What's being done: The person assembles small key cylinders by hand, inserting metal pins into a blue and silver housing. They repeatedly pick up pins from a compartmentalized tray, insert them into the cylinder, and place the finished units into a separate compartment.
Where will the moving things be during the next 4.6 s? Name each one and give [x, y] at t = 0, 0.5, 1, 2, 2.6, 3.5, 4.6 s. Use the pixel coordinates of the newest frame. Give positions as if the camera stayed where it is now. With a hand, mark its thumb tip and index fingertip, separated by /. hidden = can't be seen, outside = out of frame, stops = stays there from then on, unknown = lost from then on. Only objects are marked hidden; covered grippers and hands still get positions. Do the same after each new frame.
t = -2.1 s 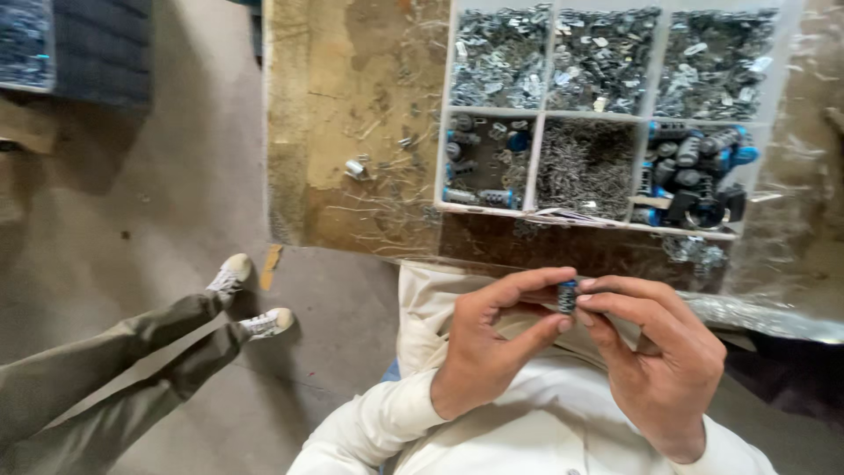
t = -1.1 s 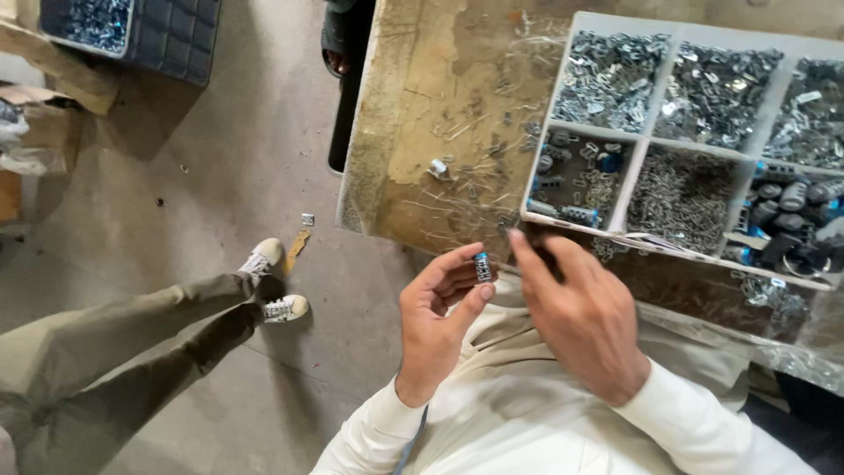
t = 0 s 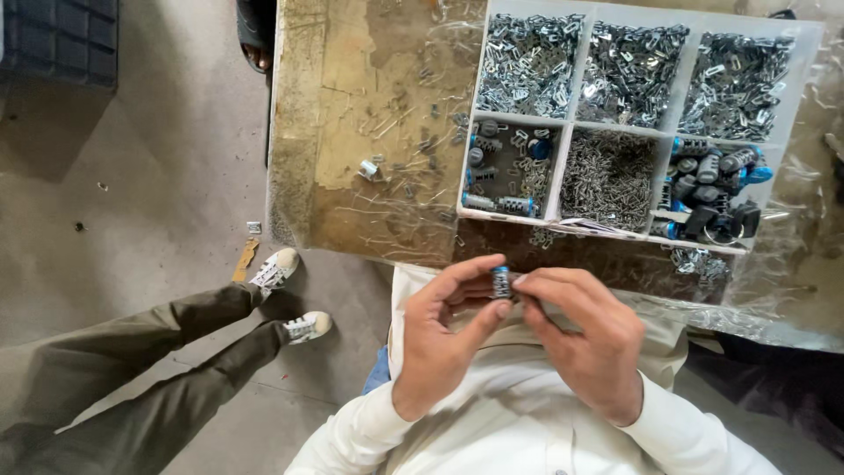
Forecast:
blue and silver lock cylinder: [501, 282] [529, 294] [518, 293] [529, 298] [558, 307] [618, 314] [619, 310]
left hand: [507, 308]/[497, 259] [533, 320]/[528, 268] [523, 320]/[518, 268] [530, 327]/[527, 275] [560, 335]/[558, 279] [619, 343]/[619, 291] [619, 338]/[618, 289]
right hand: [526, 302]/[527, 280] [548, 306]/[553, 286] [540, 306]/[538, 284] [553, 311]/[563, 291] [574, 326]/[580, 306] [679, 302]/[695, 272] [663, 311]/[676, 293]

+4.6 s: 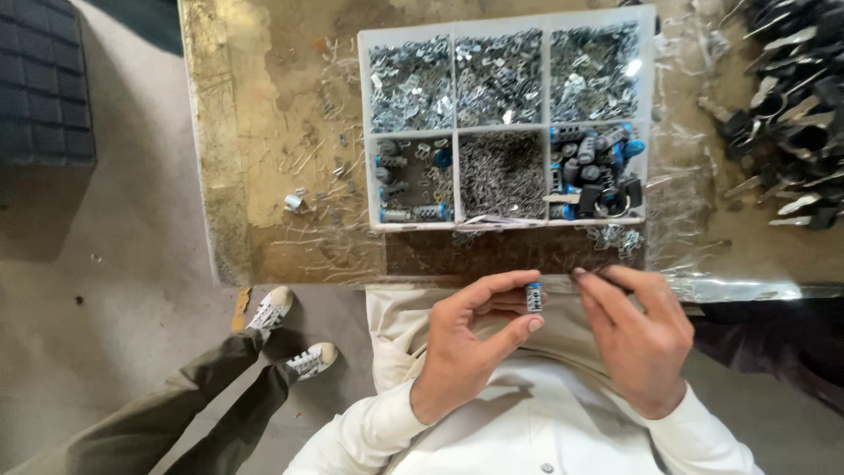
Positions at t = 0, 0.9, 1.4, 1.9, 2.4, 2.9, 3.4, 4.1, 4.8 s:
bunch of black-headed keys: [603, 199] [603, 199] [603, 199] [603, 193] [593, 303] [572, 299] hidden hidden hidden
blue and silver lock cylinder: [394, 189] [394, 189] [394, 189] [394, 189] [394, 189] [394, 189] [445, 218] [521, 261] [494, 194]
left hand: [536, 323]/[532, 277] [536, 328]/[532, 275] [528, 320]/[536, 278] [517, 321]/[518, 292] [519, 319]/[521, 288] [522, 317]/[519, 287] [381, 195]/[389, 189] [500, 288]/[482, 239] [491, 225]/[470, 176]
right hand: [584, 289]/[587, 270] [550, 317]/[554, 298] [553, 312]/[560, 282] [605, 221]/[623, 191] [600, 286]/[589, 269] [558, 305]/[554, 277] [596, 269]/[587, 214] [537, 279]/[538, 256] [539, 200]/[546, 158]

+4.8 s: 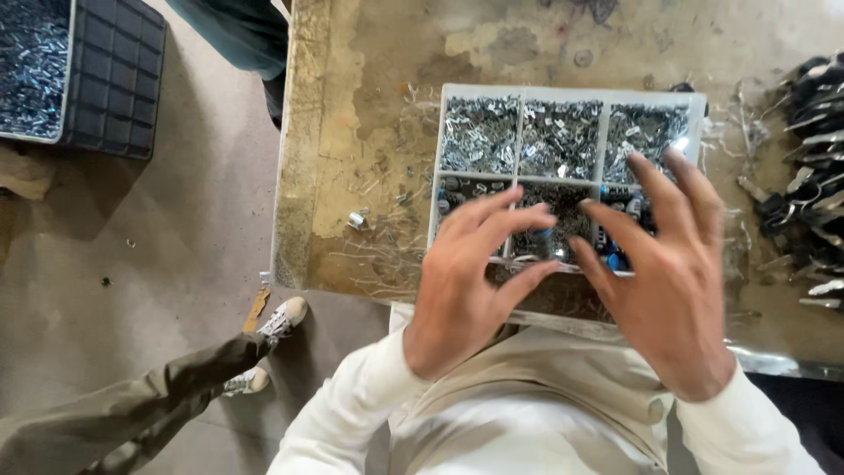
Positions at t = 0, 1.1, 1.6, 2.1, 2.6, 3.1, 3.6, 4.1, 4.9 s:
blue and silver lock cylinder: [543, 240] [570, 234] [569, 237] [573, 241] [574, 239] [574, 244] [567, 233] [568, 236] [570, 242]
left hand: [547, 267]/[537, 221] [567, 256]/[571, 208] [569, 262]/[570, 212] [567, 263]/[574, 214] [569, 261]/[577, 211] [569, 265]/[582, 218] [566, 254]/[571, 205] [565, 259]/[573, 208] [563, 260]/[584, 215]
right hand: [588, 253]/[602, 216] [583, 249]/[583, 229] [579, 250]/[581, 232] [590, 246]/[595, 229] [586, 238]/[596, 216] [581, 248]/[594, 228] [580, 248]/[583, 224] [580, 255]/[582, 233] [575, 260]/[579, 239]

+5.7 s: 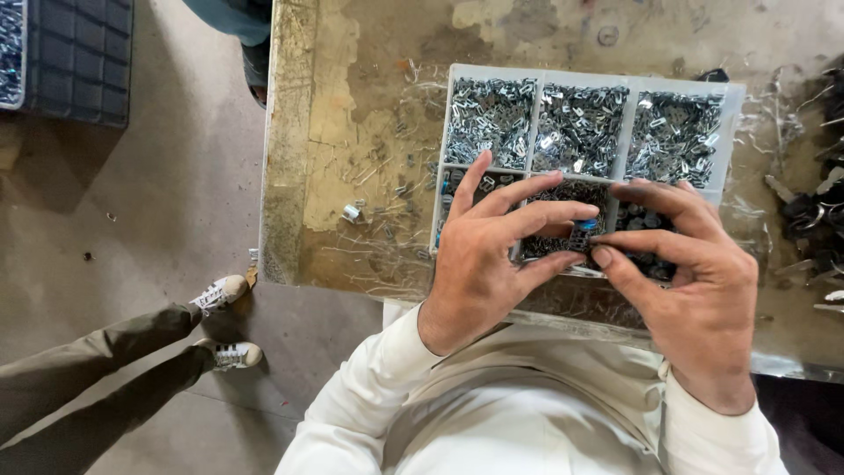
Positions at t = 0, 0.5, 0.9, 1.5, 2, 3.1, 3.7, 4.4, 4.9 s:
blue and silver lock cylinder: [583, 235] [584, 241] [582, 243] [580, 239] [582, 240] [613, 348] [592, 355] [580, 349] [580, 348]
bunch of black-headed keys: hidden hidden hidden hidden hidden outside outside [805, 259] [743, 253]
left hand: [576, 259]/[590, 208] [578, 266]/[591, 214] [581, 267]/[589, 216] [580, 264]/[590, 209] [578, 264]/[587, 214] [624, 380]/[629, 322] [593, 387]/[595, 333] [582, 377]/[582, 323] [581, 376]/[583, 324]
right hand: [598, 254]/[600, 230] [596, 263]/[604, 240] [593, 259]/[601, 239] [599, 244]/[604, 223] [598, 247]/[605, 230] outside outside [822, 256]/[841, 246] [752, 253]/[750, 229]

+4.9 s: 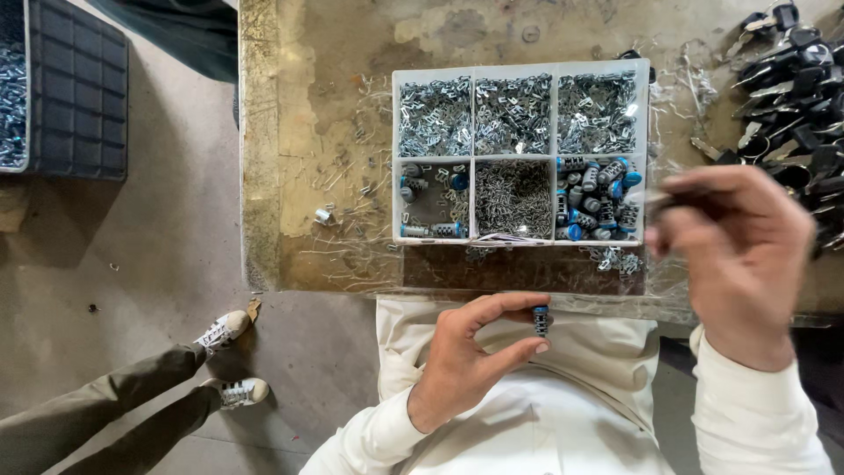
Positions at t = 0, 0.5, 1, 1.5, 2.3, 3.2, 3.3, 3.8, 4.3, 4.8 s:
blue and silver lock cylinder: [541, 321] [527, 319] [403, 303] [426, 300] [503, 316] [530, 321] [529, 320] [533, 317] [532, 317] [504, 312]
bunch of black-headed keys: [670, 211] [594, 225] [604, 231] stops
left hand: [544, 347]/[542, 298] [529, 345]/[526, 297] [410, 322]/[396, 285] [435, 320]/[420, 282] [507, 342]/[501, 293] [533, 346]/[529, 302] [532, 345]/[529, 301] [537, 340]/[532, 295] [534, 343]/[530, 296] [510, 337]/[503, 290]
right hand: [675, 210]/[669, 188] [609, 239]/[617, 220] [434, 313]/[419, 273] [451, 304]/[449, 286] [519, 317]/[520, 303] [584, 290]/[586, 266] [581, 295]/[587, 271] [555, 327]/[562, 311] [545, 323]/[551, 308] [535, 295]/[527, 268]

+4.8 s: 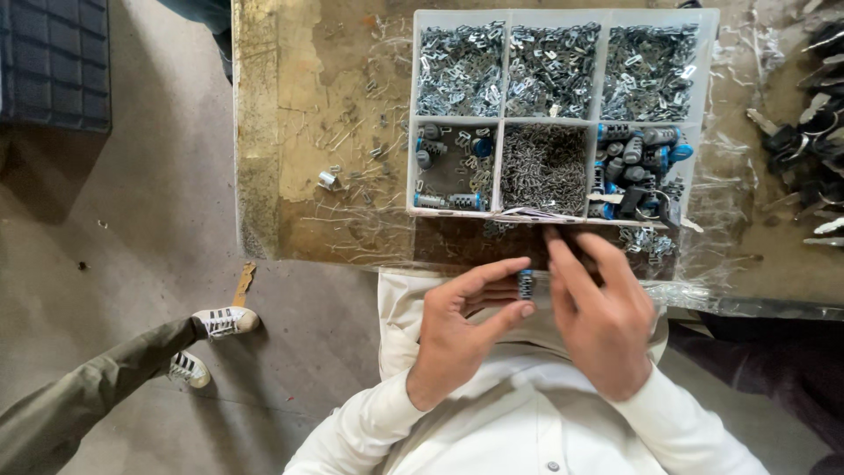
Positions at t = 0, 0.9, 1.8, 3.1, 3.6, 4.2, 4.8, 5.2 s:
blue and silver lock cylinder: [525, 284] [547, 287] [550, 295] [510, 280] [523, 286] [463, 275] [418, 270] [499, 280]
left hand: [529, 310]/[525, 261] [546, 315]/[546, 264] [550, 323]/[550, 273] [512, 306]/[507, 258] [524, 313]/[522, 263] [470, 301]/[459, 255] [427, 289]/[411, 250] [504, 306]/[498, 257]
right hand: [558, 268]/[554, 238] [573, 303]/[579, 289] [618, 287]/[626, 266] [543, 283]/[548, 263] [547, 295]/[555, 278] [489, 290]/[474, 254] [455, 277]/[447, 255] [520, 287]/[525, 265]

